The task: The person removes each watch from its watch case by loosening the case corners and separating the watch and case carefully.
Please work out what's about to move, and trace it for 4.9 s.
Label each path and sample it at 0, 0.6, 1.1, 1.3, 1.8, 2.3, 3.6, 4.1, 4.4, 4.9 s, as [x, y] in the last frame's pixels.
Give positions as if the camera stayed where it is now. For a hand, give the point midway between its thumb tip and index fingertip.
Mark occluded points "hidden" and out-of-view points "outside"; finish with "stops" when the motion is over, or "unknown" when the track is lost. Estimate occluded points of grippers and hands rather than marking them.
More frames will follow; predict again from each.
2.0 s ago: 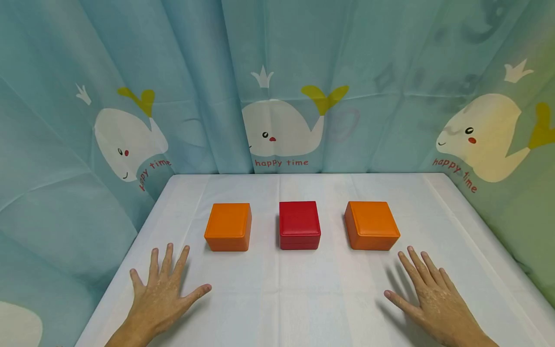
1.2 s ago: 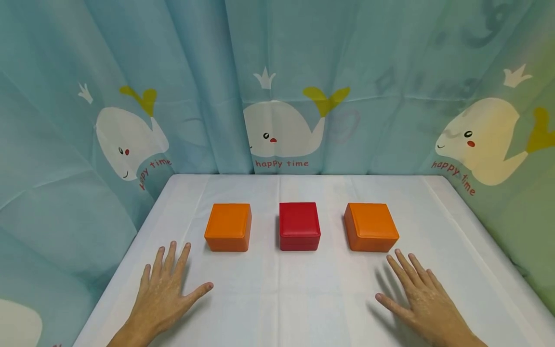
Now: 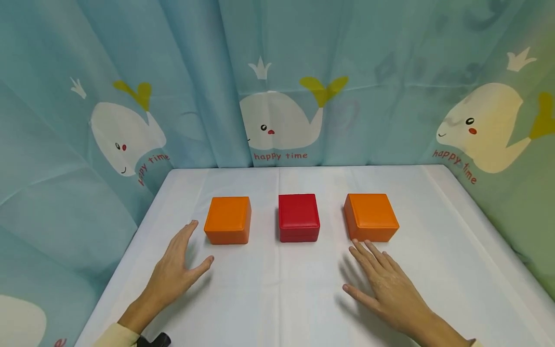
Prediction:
left hand: [204, 240] [213, 226] [217, 220] [218, 218] [222, 216] [229, 214] [228, 221] [228, 220] [228, 218] [228, 215]
right hand: [348, 269] [322, 257] [299, 261] [290, 263] [273, 264] [261, 252] [240, 232] stops

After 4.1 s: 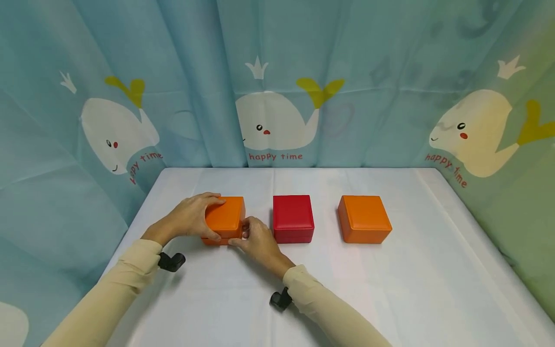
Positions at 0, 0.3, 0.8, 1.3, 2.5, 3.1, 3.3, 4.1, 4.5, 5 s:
orange watch case: [224, 221] [224, 220] [223, 219] [223, 219] [223, 212] stops
left hand: [222, 220] [222, 218] [222, 215] [221, 211] [220, 187] [222, 173] [221, 173] [200, 157] [195, 178] [207, 203]

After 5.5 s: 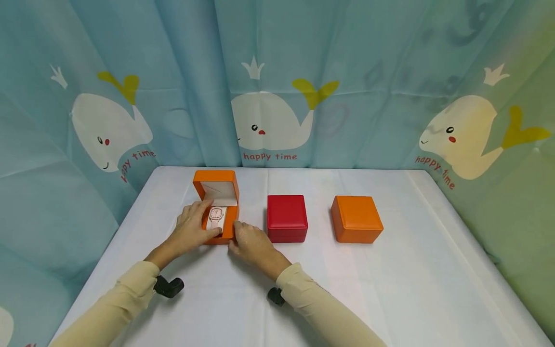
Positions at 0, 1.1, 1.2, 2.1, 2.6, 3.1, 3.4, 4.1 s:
pink wristwatch: [216, 216] [213, 219] [214, 219] [212, 218] [211, 220] [211, 217] [212, 218] [217, 229]
left hand: [216, 215] [217, 220] [217, 220] [215, 218] [215, 219] [215, 217] [215, 219] [221, 231]

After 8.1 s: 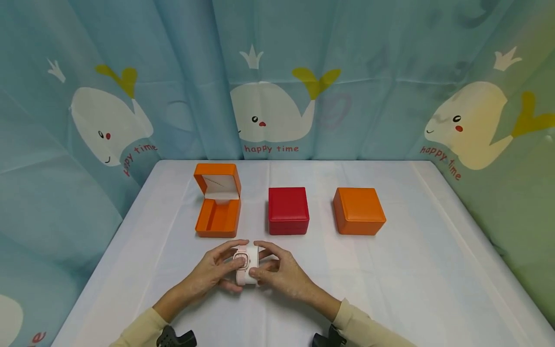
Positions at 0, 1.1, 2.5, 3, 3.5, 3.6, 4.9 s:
pink wristwatch: [241, 263] [234, 255] [217, 268] [220, 277] [220, 276] [220, 275] [204, 277]
left hand: [246, 252] [237, 245] [221, 260] [224, 267] [222, 259] [221, 257] [209, 259]

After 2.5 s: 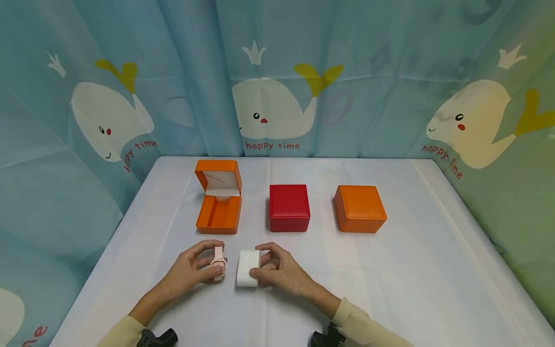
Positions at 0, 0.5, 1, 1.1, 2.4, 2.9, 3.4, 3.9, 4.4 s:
pink wristwatch: [219, 265] [221, 274] [221, 273] [221, 272] [205, 274] stops
white watch cushion: [248, 268] [246, 271] [247, 271] [247, 271] [244, 268] [242, 265] [238, 261] [232, 251] [223, 244]
left hand: [222, 257] [225, 264] [223, 256] [222, 254] [209, 256] [211, 258] [211, 249] [224, 252] [225, 251]
right hand: [252, 262] [250, 263] [251, 264] [251, 264] [247, 262] [246, 260] [242, 255] [235, 246] [227, 239]

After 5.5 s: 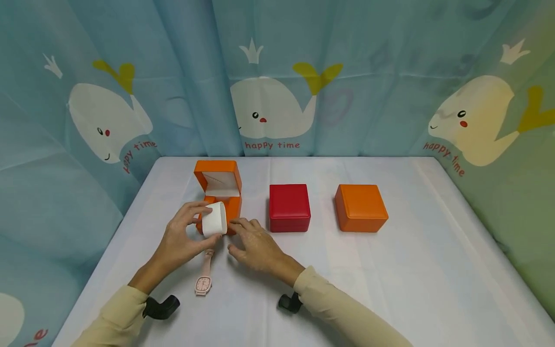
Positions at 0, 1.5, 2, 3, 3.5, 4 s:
left hand: [214, 226] [218, 214] stops
right hand: [228, 237] [230, 244] [231, 246] stops

